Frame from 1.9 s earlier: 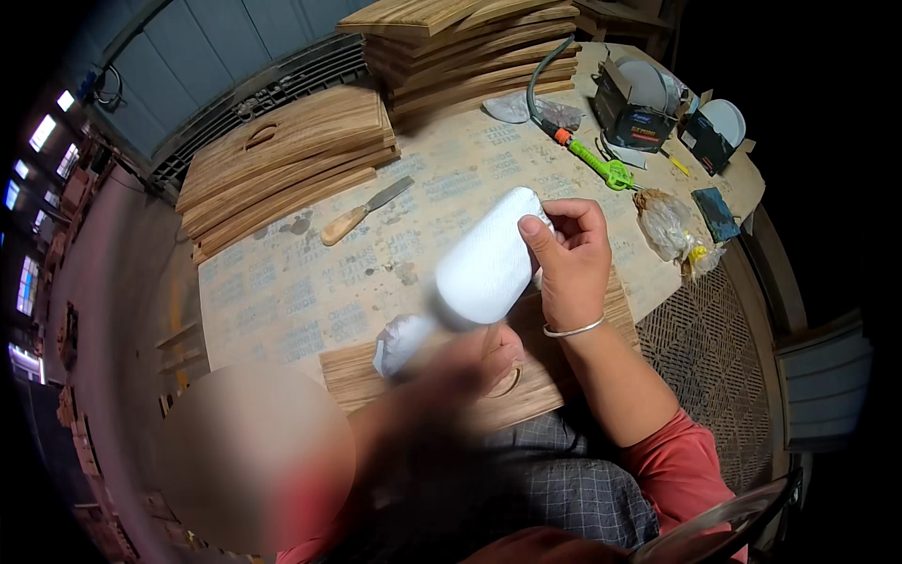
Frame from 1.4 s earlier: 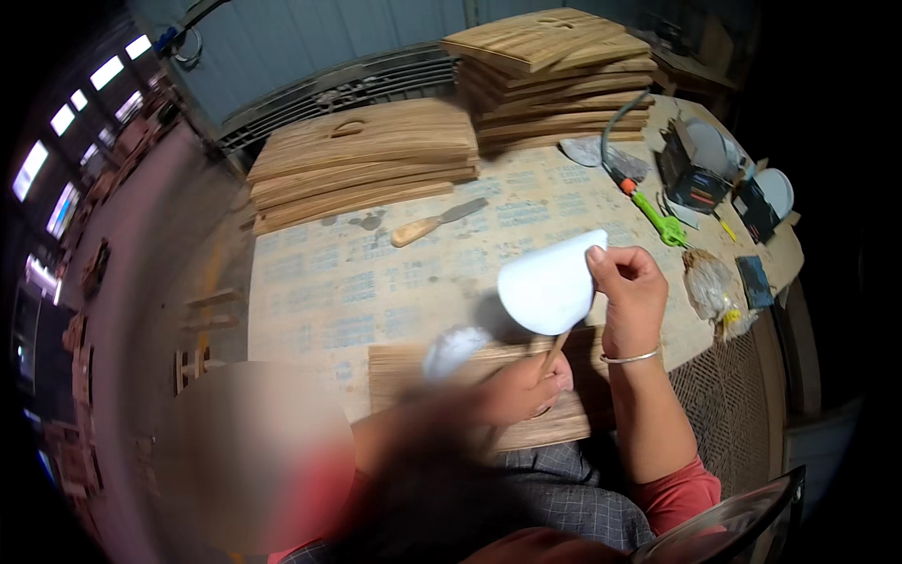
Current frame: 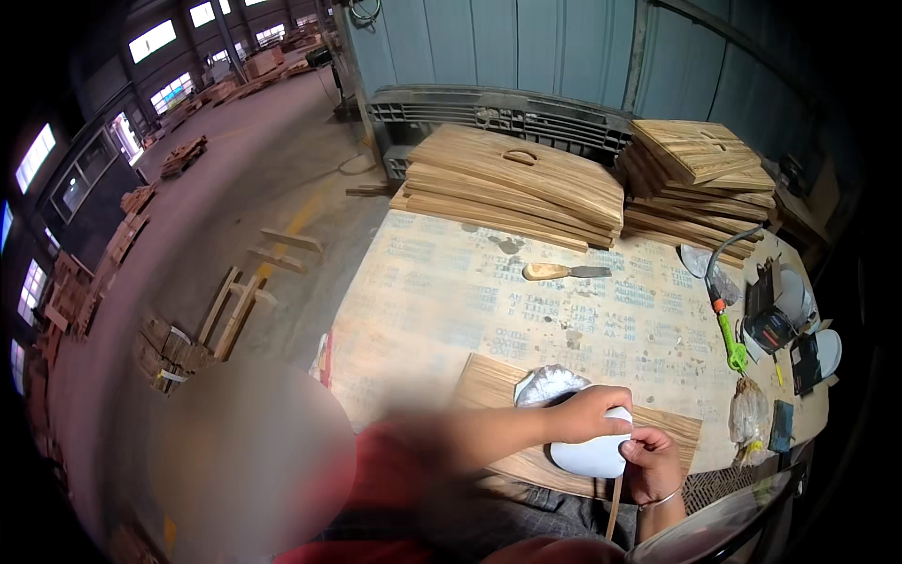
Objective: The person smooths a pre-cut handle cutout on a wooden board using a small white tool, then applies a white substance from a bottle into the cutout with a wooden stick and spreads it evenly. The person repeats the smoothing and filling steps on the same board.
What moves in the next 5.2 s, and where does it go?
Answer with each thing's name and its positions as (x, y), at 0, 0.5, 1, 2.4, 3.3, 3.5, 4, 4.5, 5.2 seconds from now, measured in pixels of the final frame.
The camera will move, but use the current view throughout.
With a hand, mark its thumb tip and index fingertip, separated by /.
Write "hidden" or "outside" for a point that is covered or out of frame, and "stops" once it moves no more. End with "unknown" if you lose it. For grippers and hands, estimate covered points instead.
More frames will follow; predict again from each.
white sandpaper sheet: (593, 447) (598, 444) (591, 448) (599, 446) (602, 457) (599, 459) (604, 460) stops
left hand: (625, 430)/(623, 417) (626, 423)/(624, 412) (625, 429)/(621, 418) (613, 433)/(621, 422) (624, 433)/(628, 429) (618, 439)/(614, 435) stops
right hand: (624, 446)/(628, 434) (631, 435)/(631, 432) (626, 441)/(624, 440) (629, 442)/(623, 434) (634, 447)/(625, 437) (623, 458)/(615, 447) (628, 458)/(614, 443) (619, 461)/(618, 444) (617, 465)/(615, 451)

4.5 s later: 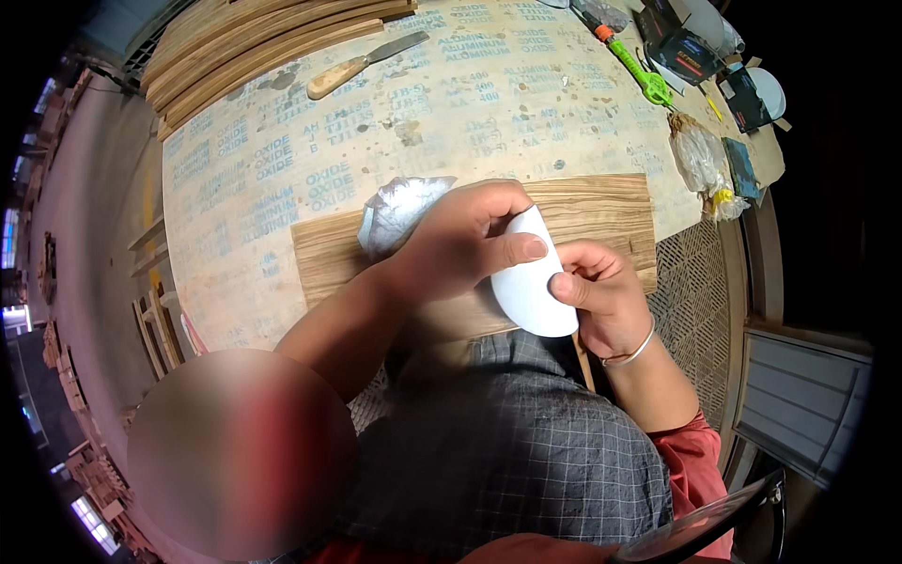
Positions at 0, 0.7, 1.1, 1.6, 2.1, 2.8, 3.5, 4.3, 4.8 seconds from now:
white sandpaper sheet: (533, 279) (541, 279) (593, 198) (565, 235) (550, 280) (502, 310) (530, 283) (525, 284) (515, 282)
thin wooden stick: (584, 362) (579, 359) hidden hidden hidden hidden (672, 211) (652, 253) (650, 289)
left hand: (537, 251)/(533, 237) (536, 250)/(530, 239) (513, 181)/(521, 180) (539, 223)/(530, 224) (524, 187)/(535, 151) (553, 131)/(554, 119) (562, 149)/(561, 145) (573, 148)/(566, 153) (572, 156)/(566, 157)
right hand: (554, 280)/(541, 253) (554, 284)/(542, 262) (590, 228)/(580, 205) (572, 244)/(570, 240) (562, 276)/(558, 290) (511, 299)/(515, 323) (568, 281)/(542, 268) (547, 297)/(506, 285) (540, 299)/(498, 278)

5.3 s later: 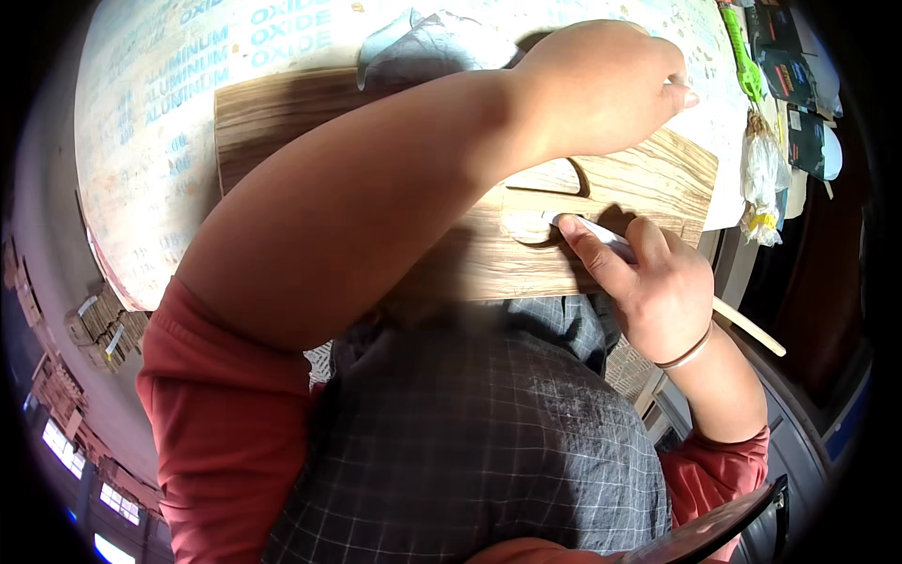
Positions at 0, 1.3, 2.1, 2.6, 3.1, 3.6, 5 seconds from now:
white sandpaper sheet: (596, 233) (554, 221) (550, 221) (578, 223) (594, 226) (578, 221) (594, 221)
thin wooden stick: (741, 321) (731, 287) (724, 301) (743, 321) (759, 339) (746, 324) (744, 331)
left hand: (682, 97)/(660, 88) (673, 107)/(644, 94) stops
right hand: (608, 253)/(570, 222) (560, 231)/(540, 207) (569, 234)/(573, 197) (593, 232)/(600, 231) (611, 244)/(625, 242) (601, 231)/(618, 229) (612, 233)/(627, 228)

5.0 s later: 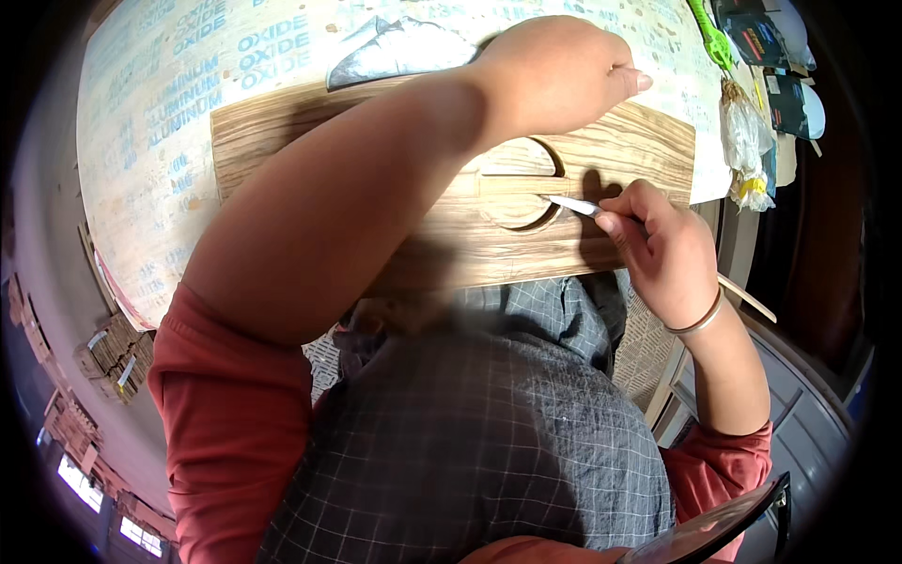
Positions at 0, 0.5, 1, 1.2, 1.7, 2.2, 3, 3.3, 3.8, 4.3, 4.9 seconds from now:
white sandpaper sheet: (575, 206) (506, 206) (539, 203) (514, 204) (546, 222) (540, 222) (551, 222) (549, 232) (511, 275) (734, 162) (609, 170)
thin wooden stick: (741, 293) (715, 258) (736, 275) (727, 269) (734, 236) (741, 243) (742, 276) (726, 280) (696, 288) (662, 295) hidden
left hand: (639, 85)/(608, 80) (637, 93)/(607, 86) (633, 92)/(607, 85) (636, 95)/(605, 88) (643, 98)/(611, 95) (636, 95)/(603, 92) (638, 98)/(606, 96) (640, 94)/(609, 91) (634, 97)/(607, 92) (657, 73)/(651, 66) (567, 201)/(613, 157)
right hand: (594, 215)/(609, 209) (565, 229)/(543, 199) (579, 234)/(558, 206) (570, 233)/(543, 205) (583, 247)/(552, 222) (577, 250)/(541, 220) (576, 249)/(547, 223) (571, 257)/(541, 215) (526, 278)/(486, 214) (750, 159)/(707, 119) (691, 274)/(697, 232)

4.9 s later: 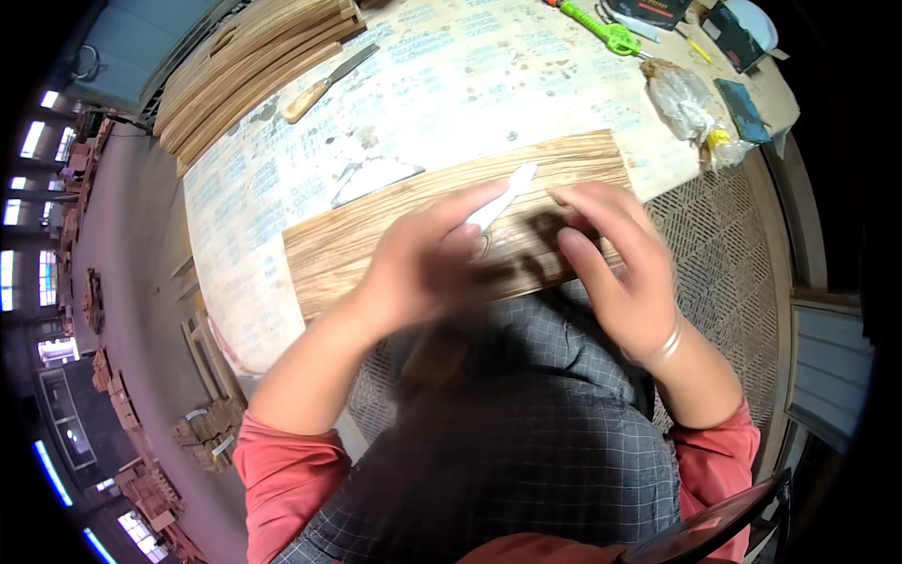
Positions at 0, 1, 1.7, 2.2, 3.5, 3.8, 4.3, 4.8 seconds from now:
white sandpaper sheet: (499, 202) (454, 268) (440, 277) (440, 278) (410, 269) (412, 271) (445, 254) (417, 266)
thin wooden stick: hidden (269, 309) hidden hidden (287, 386) (304, 386) (306, 346) (280, 372)
left hand: (472, 234)/(500, 192) (410, 296)/(451, 266) (435, 281)/(447, 277) (422, 298)/(440, 272) (389, 304)/(425, 261) (414, 298)/(441, 254) (432, 270)/(461, 243) (403, 294)/(434, 255)
right hand: (574, 244)/(565, 209) (500, 112)/(499, 108) (488, 116)/(489, 120) (493, 111)/(491, 115) (485, 135)/(487, 143) (493, 129)/(492, 141) (494, 128)/(494, 137) (495, 124)/(496, 134)

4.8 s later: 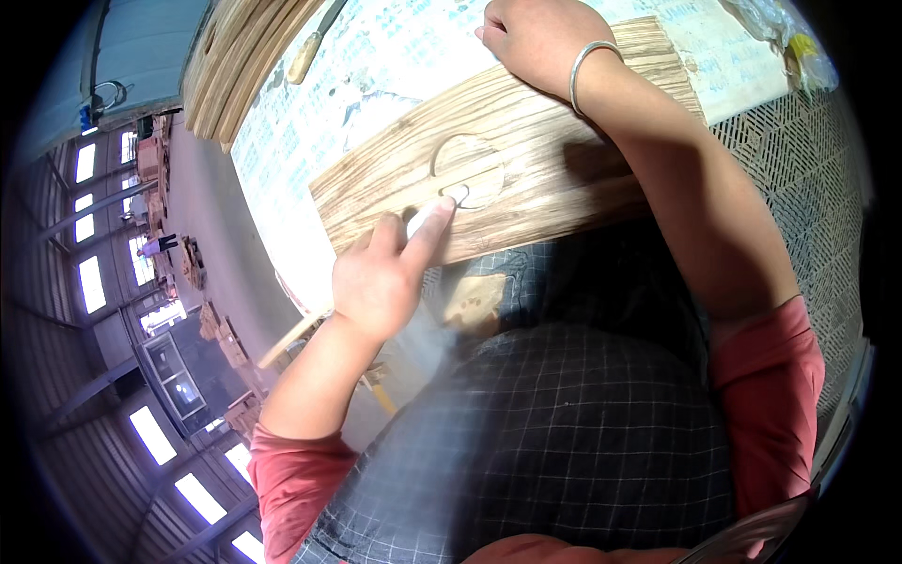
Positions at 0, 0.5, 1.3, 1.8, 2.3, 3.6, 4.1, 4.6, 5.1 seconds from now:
white sandpaper sheet: (431, 210) (426, 207) (463, 188) (471, 199) (465, 203) (473, 199) (506, 215) (521, 220) (475, 201)
thin wooden stick: (296, 334) (287, 341) (274, 311) (271, 299) (239, 260) hidden (443, 347) (347, 295) (268, 248)
left hand: (421, 241)/(446, 197) (425, 240)/(451, 191) (428, 232)/(474, 182) (441, 235)/(482, 197) (405, 235)/(453, 197) (460, 210)/(478, 187) (494, 211)/(520, 188) (501, 234)/(517, 207) (425, 225)/(470, 196)

